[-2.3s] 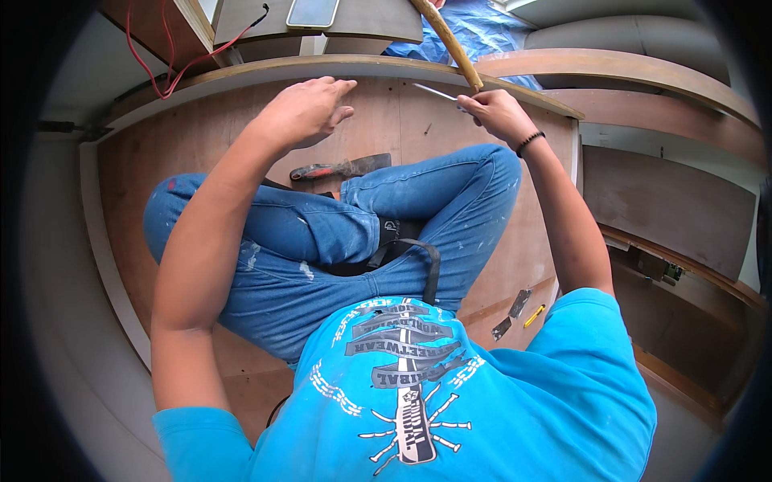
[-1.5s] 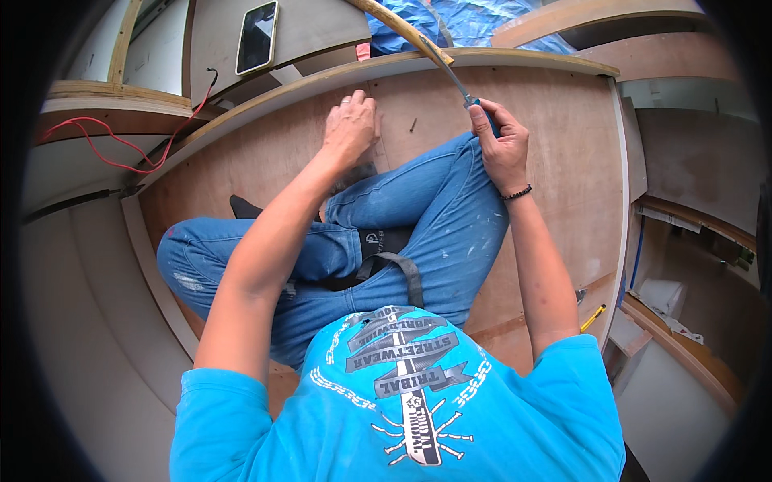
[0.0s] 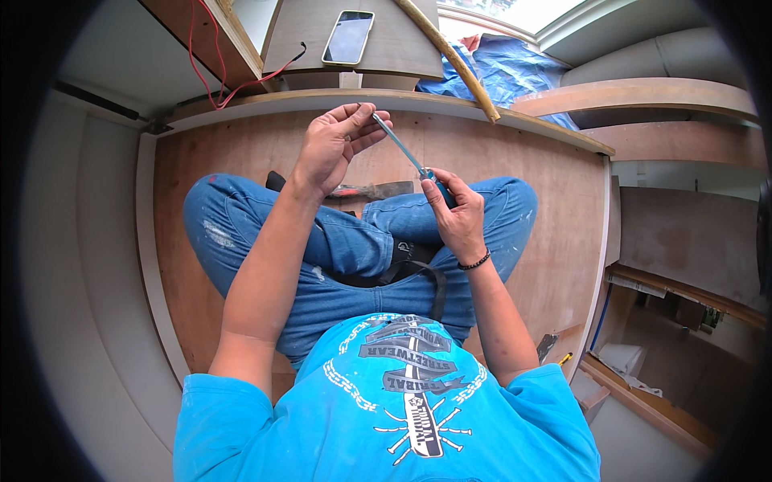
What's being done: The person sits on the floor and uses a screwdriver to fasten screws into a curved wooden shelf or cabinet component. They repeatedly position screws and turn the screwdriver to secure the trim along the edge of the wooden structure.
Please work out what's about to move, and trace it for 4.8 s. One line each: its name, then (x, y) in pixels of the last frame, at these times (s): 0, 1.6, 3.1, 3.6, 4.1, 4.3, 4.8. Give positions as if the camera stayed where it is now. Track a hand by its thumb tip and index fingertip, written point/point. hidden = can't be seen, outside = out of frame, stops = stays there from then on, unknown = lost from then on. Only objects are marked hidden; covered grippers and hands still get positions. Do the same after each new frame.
blue-handled screwdriver: (421, 171) (369, 106) (356, 96) (358, 95) (363, 91) (357, 91) (367, 92)
small dark screw: (373, 114) hidden (337, 116) stops
left hand: (363, 107)/(377, 108) (349, 114)/(358, 109) (350, 97)/(359, 91) (347, 90)/(361, 87) (348, 88)/(362, 86) (346, 88)/(360, 85) (354, 93)/(368, 89)
right hand: (425, 183)/(429, 173) (365, 103)/(377, 101) (341, 94)/(356, 83) (349, 86)/(377, 86) (356, 79)/(378, 80) (350, 91)/(364, 77) (375, 82)/(382, 77)

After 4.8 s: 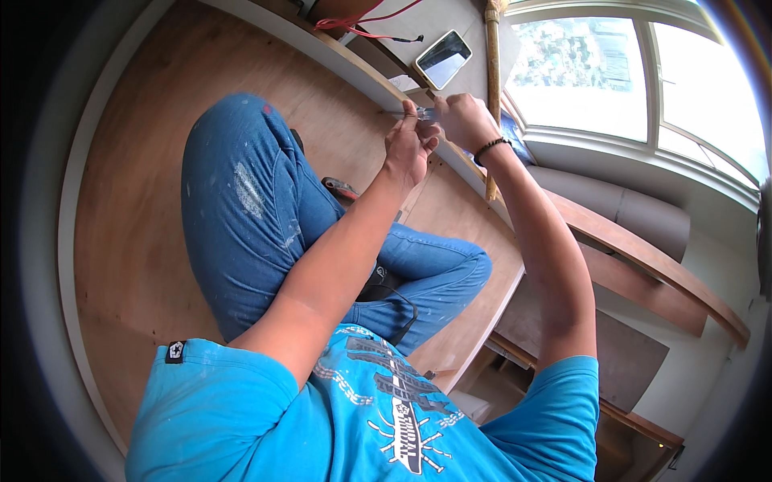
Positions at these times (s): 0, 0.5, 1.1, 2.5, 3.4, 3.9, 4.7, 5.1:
blue-handled screwdriver: (422, 113) (422, 110) (417, 114) (413, 111) (414, 106) (414, 110) (409, 110) (406, 114)
left hand: (411, 105)/(424, 111) (407, 100)/(422, 110) (404, 98)/(419, 107) (396, 97)/(419, 99) (399, 100)/(421, 98) (402, 104)/(418, 106) (399, 109)/(406, 110) (398, 115)/(406, 112)
right hand: (438, 112)/(444, 111) (427, 96)/(445, 125) (422, 108)/(434, 107) (417, 96)/(438, 109) (409, 104)/(432, 114) (409, 107)/(430, 121) (409, 114)/(422, 115) (403, 108)/(418, 116)

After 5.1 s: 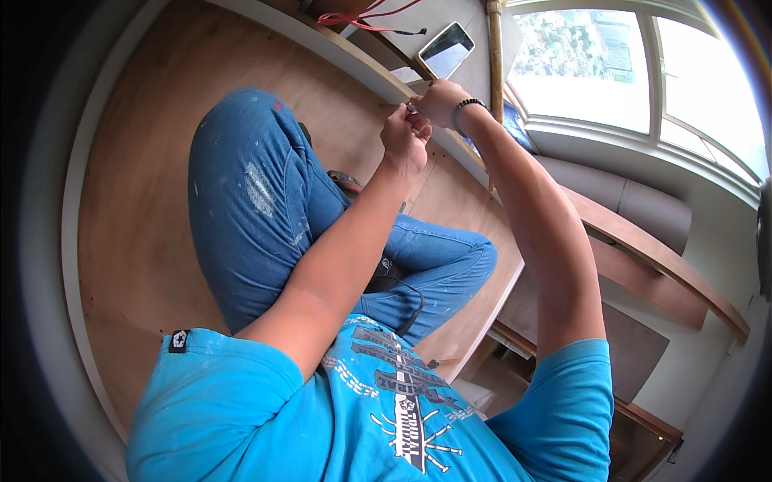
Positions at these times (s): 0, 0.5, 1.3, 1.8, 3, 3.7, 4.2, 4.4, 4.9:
blue-handled screwdriver: (413, 108) (416, 113) (413, 111) (422, 123) (446, 148) (444, 336) (400, 347) (379, 363) (361, 376)
left hand: (405, 109)/(413, 106) (401, 111)/(414, 111) (404, 107)/(414, 103) (405, 109)/(416, 111) (367, 121)/(355, 103) (365, 107)/(345, 96) outside (182, 115)/(185, 107) (331, 239)/(333, 229)
right hand: (410, 102)/(424, 110) (426, 126)/(434, 127) (420, 126)/(431, 128) (425, 113)/(423, 130) (443, 150)/(457, 156) (442, 337)/(432, 337) (395, 350)/(397, 352) (375, 364)/(378, 369) (357, 377)/(357, 382)

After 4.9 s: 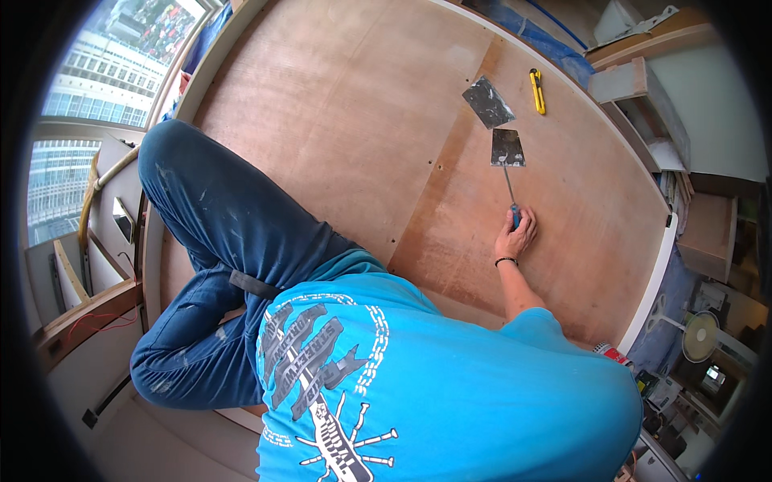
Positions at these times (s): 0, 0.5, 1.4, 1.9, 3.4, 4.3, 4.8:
blue-handled screwdriver: (513, 202) (510, 203) (509, 279) (458, 317) hidden (509, 172) (516, 44)
left hand: (259, 288)/(259, 278) (291, 251)/(294, 238) (251, 289)/(254, 279) (250, 324)/(255, 316) (241, 292)/(241, 292) (238, 301)/(242, 305) (186, 112)/(175, 105)
right hand: (509, 211)/(522, 210) (508, 212)/(519, 212) (489, 279)/(491, 282) (415, 343)/(421, 345) (506, 183)/(515, 181) (499, 180)/(509, 178) (500, 46)/(502, 56)

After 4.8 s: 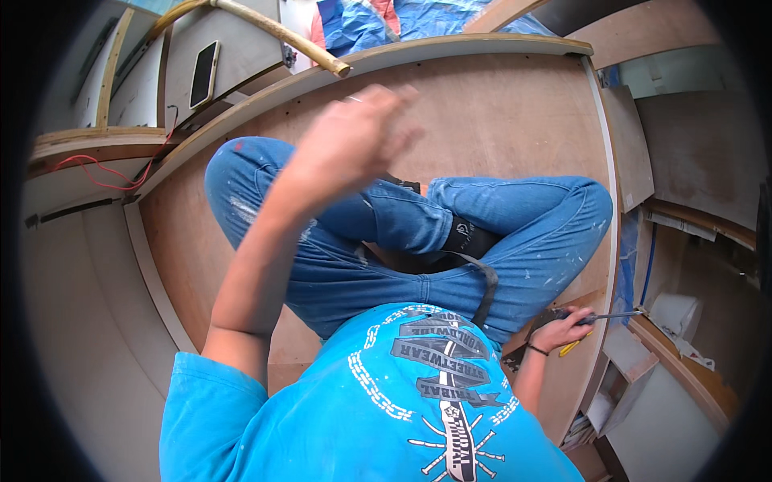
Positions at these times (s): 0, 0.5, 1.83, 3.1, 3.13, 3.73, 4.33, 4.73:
blue-handled screwdriver: (596, 317) (518, 123) (610, 77) (580, 68) (575, 64) (388, 94) (396, 74) (396, 64)
left hand: (412, 129)/(406, 93) (252, 129)/(255, 117) (482, 83)/(478, 62) (561, 82)/(551, 59) (559, 81)/(549, 57) (396, 108)/(389, 85) (389, 77)/(405, 62) (413, 56)/(389, 63)
right hand: (589, 310)/(583, 308) (489, 120)/(487, 116) (594, 62)/(587, 64) (591, 68)/(580, 58) (584, 65)/(573, 54) (400, 75)/(386, 77) (410, 68)/(394, 73) (409, 63)/(395, 62)

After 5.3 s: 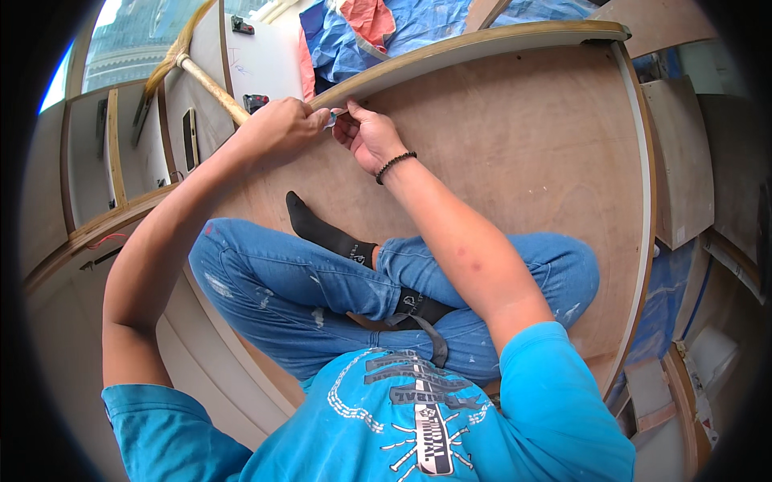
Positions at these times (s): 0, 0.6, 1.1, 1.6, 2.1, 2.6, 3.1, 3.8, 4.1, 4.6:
blue-handled screwdriver: (332, 118) (327, 114) (322, 116) (318, 116) (316, 118) (316, 119) (320, 143) (314, 136) (318, 126) (318, 125)
left hand: (326, 117)/(304, 129) (313, 131)/(306, 114) (309, 138)/(299, 111) (298, 135)/(296, 110) (300, 120)/(288, 108) (296, 121)/(288, 105) (311, 168)/(293, 112) (299, 163)/(303, 134) (296, 152)/(310, 127) (311, 129)/(300, 122)

